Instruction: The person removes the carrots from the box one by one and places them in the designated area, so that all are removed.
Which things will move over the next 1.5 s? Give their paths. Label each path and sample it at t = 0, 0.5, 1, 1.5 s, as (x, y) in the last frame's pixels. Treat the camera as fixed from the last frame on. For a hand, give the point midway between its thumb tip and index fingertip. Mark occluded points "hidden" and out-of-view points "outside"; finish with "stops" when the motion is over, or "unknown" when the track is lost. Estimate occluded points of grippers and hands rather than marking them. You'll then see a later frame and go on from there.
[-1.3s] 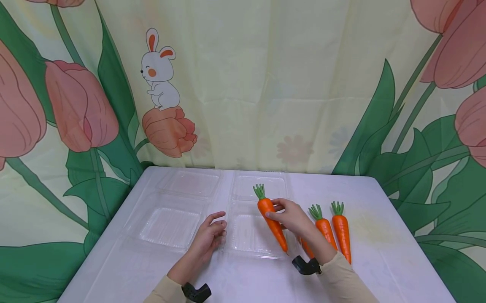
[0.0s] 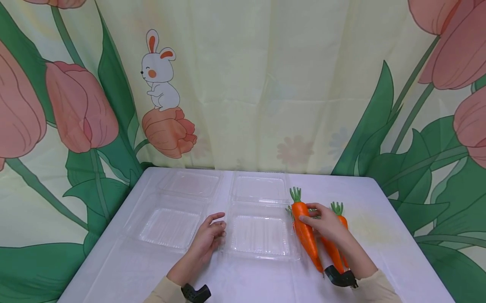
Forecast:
orange toy carrot with green top: (305, 231) (325, 227) (346, 230) (355, 231)
right hand: (306, 214) (328, 215) (350, 216) (359, 220)

